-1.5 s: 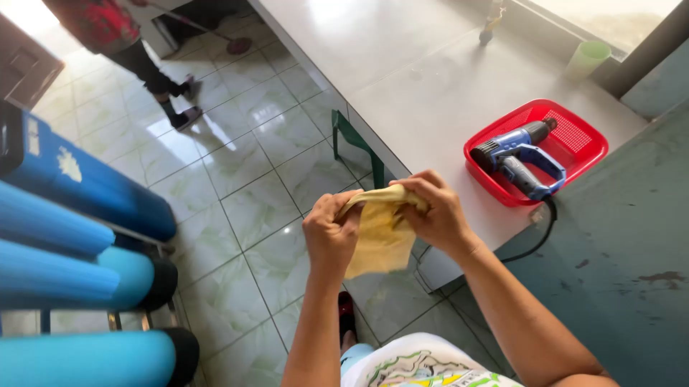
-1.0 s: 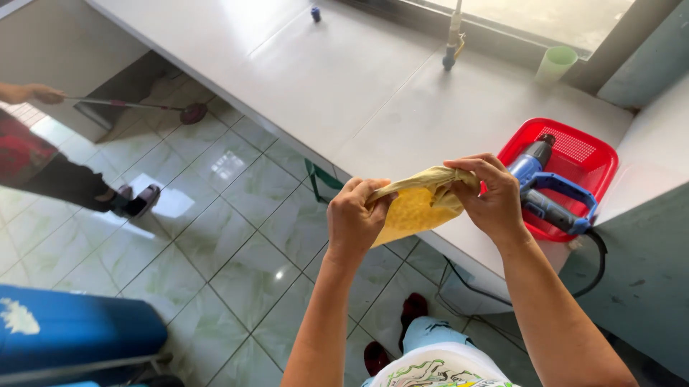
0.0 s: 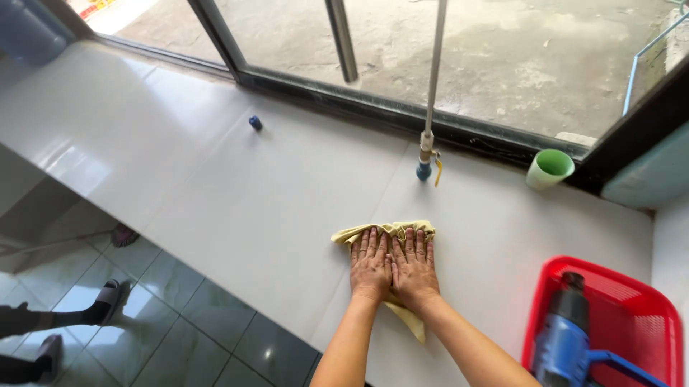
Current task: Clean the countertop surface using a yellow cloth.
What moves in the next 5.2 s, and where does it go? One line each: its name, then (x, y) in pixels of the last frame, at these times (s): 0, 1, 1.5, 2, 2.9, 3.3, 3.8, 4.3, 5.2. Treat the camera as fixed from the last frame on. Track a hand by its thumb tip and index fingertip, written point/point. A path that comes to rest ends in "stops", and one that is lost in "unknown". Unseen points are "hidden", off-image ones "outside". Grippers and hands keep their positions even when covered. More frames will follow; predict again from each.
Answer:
yellow cloth: (390, 245) (360, 217) (340, 329) (334, 323) (434, 225) (445, 207) (372, 334) (376, 297) (413, 243)
left hand: (388, 255)/(382, 231) (360, 245)/(360, 227) (336, 364)/(331, 363) (326, 288)/(316, 289) (425, 245)/(433, 221) (433, 233)/(440, 210) (359, 383)/(368, 352) (373, 329)/(379, 300) (404, 278)/(410, 253)
right hand: (393, 260)/(397, 235) (359, 250)/(361, 232) (342, 374)/(343, 365) (383, 329)/(384, 306) (428, 241)/(441, 220) (434, 238)/(448, 218) (362, 385)/(370, 356) (370, 330)/(380, 306) (404, 277)/(417, 257)

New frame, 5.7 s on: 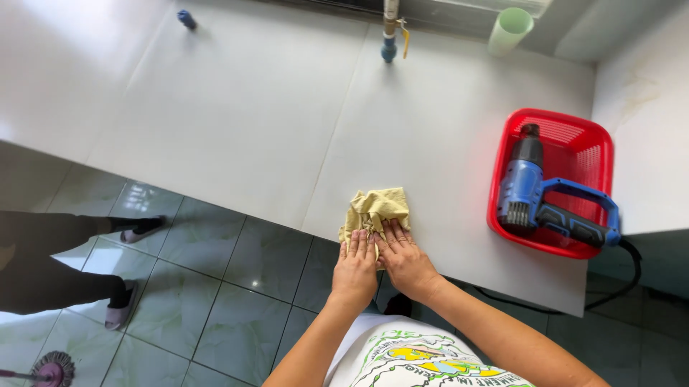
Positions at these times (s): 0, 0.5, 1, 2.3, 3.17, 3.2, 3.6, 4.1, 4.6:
yellow cloth: (376, 215) (370, 139) (380, 90) (328, 161) (364, 51) (364, 52) (341, 100) (296, 187) (298, 158)
left hand: (376, 262)/(370, 235) (367, 168)/(364, 145) (376, 122)/(376, 98) (327, 186)/(327, 160) (367, 71)/(369, 51) (367, 71)/(368, 51) (342, 124)/(345, 106) (293, 212)/(300, 199) (304, 184)/(303, 156)
right hand: (380, 260)/(376, 232) (370, 165)/(372, 139) (380, 116)/(382, 92) (335, 188)/(333, 163) (367, 70)/(371, 51) (367, 68)/(370, 50) (345, 120)/(345, 101) (313, 215)/(302, 205) (306, 186)/(306, 159)

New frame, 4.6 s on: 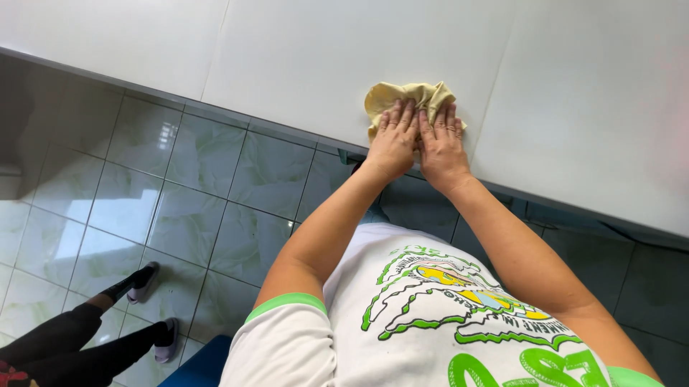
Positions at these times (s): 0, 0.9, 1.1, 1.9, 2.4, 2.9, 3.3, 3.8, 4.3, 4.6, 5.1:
yellow cloth: (413, 110) outside outside (358, 98) (361, 78) outside outside outside (315, 72) (300, 104) (325, 16)
left hand: (417, 141)/(419, 108) outside outside (352, 134)/(362, 115) (364, 109)/(367, 83) outside outside outside (318, 109)/(324, 88) (300, 140)/(306, 115) (320, 49)/(325, 18)
right hand: (419, 144)/(423, 111) outside outside (382, 130)/(367, 113) (375, 109)/(370, 81) outside outside outside (335, 107)/(327, 89) (312, 138)/(304, 116) (323, 56)/(331, 24)

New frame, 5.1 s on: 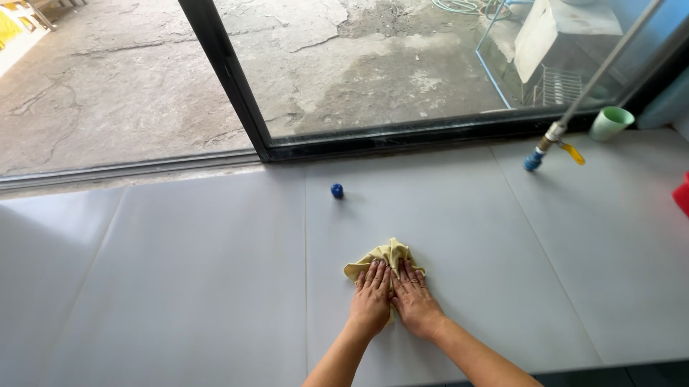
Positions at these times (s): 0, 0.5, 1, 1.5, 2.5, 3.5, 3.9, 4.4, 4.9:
yellow cloth: (386, 264) (376, 211) (368, 236) (338, 350) (326, 213) (312, 310) outside (265, 336) (308, 221)
left hand: (389, 293)/(387, 266) (376, 231)/(377, 211) (364, 265)/(369, 246) outside/(341, 362) (328, 230)/(326, 212) (311, 347)/(312, 330) outside (289, 367)/(274, 334) (320, 237)/(316, 219)
right hand: (393, 297)/(393, 269) (378, 233)/(381, 212) (379, 267)/(373, 248) outside/(347, 374) (329, 230)/(328, 212) (334, 349)/(318, 333) outside (288, 367)/(282, 336) (318, 238)/(318, 219)

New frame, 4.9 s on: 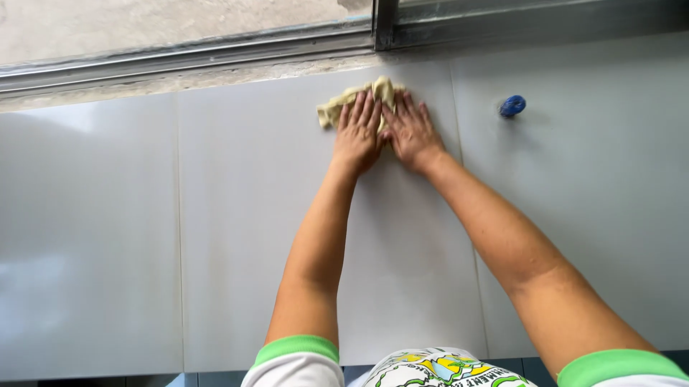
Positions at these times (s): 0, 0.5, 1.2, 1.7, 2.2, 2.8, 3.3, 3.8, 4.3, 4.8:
yellow cloth: (368, 105) (372, 88) (363, 368) (337, 316) (310, 139) (303, 138) (280, 330) (280, 368) (283, 277) (267, 155)
left hand: (388, 130)/(378, 100) (396, 119)/(388, 91) outside/(379, 379) (343, 346)/(321, 316) (309, 157)/(297, 130) (309, 160)/(297, 135) (289, 355)/(277, 327) outside/(272, 363) (280, 300)/(268, 270) (262, 169)/(254, 143)
right hand: (385, 132)/(383, 102) (395, 117)/(394, 90) outside (339, 353)/(327, 321) (306, 158)/(302, 130) (306, 161)/(300, 140) (283, 367)/(276, 342) outside/(275, 377) (276, 301)/(271, 269) (262, 169)/(259, 141)

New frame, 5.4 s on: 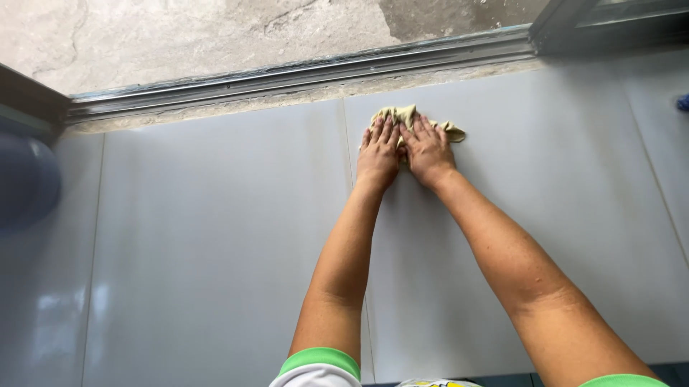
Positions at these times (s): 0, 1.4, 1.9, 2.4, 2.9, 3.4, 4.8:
yellow cloth: (407, 127) (405, 358) (394, 202) (393, 200) (344, 321) (319, 353) (339, 164)
left hand: (403, 148)/(397, 123) (395, 377)/(386, 345) (384, 216)/(380, 189) (377, 217)/(376, 189) (337, 341)/(332, 309) outside/(292, 356) (329, 183)/(331, 159)
right hand: (403, 144)/(401, 123) (397, 384)/(392, 354) (390, 213)/(384, 188) (389, 212)/(383, 189) (339, 346)/(333, 322) (305, 375)/(300, 347) (334, 176)/(333, 156)

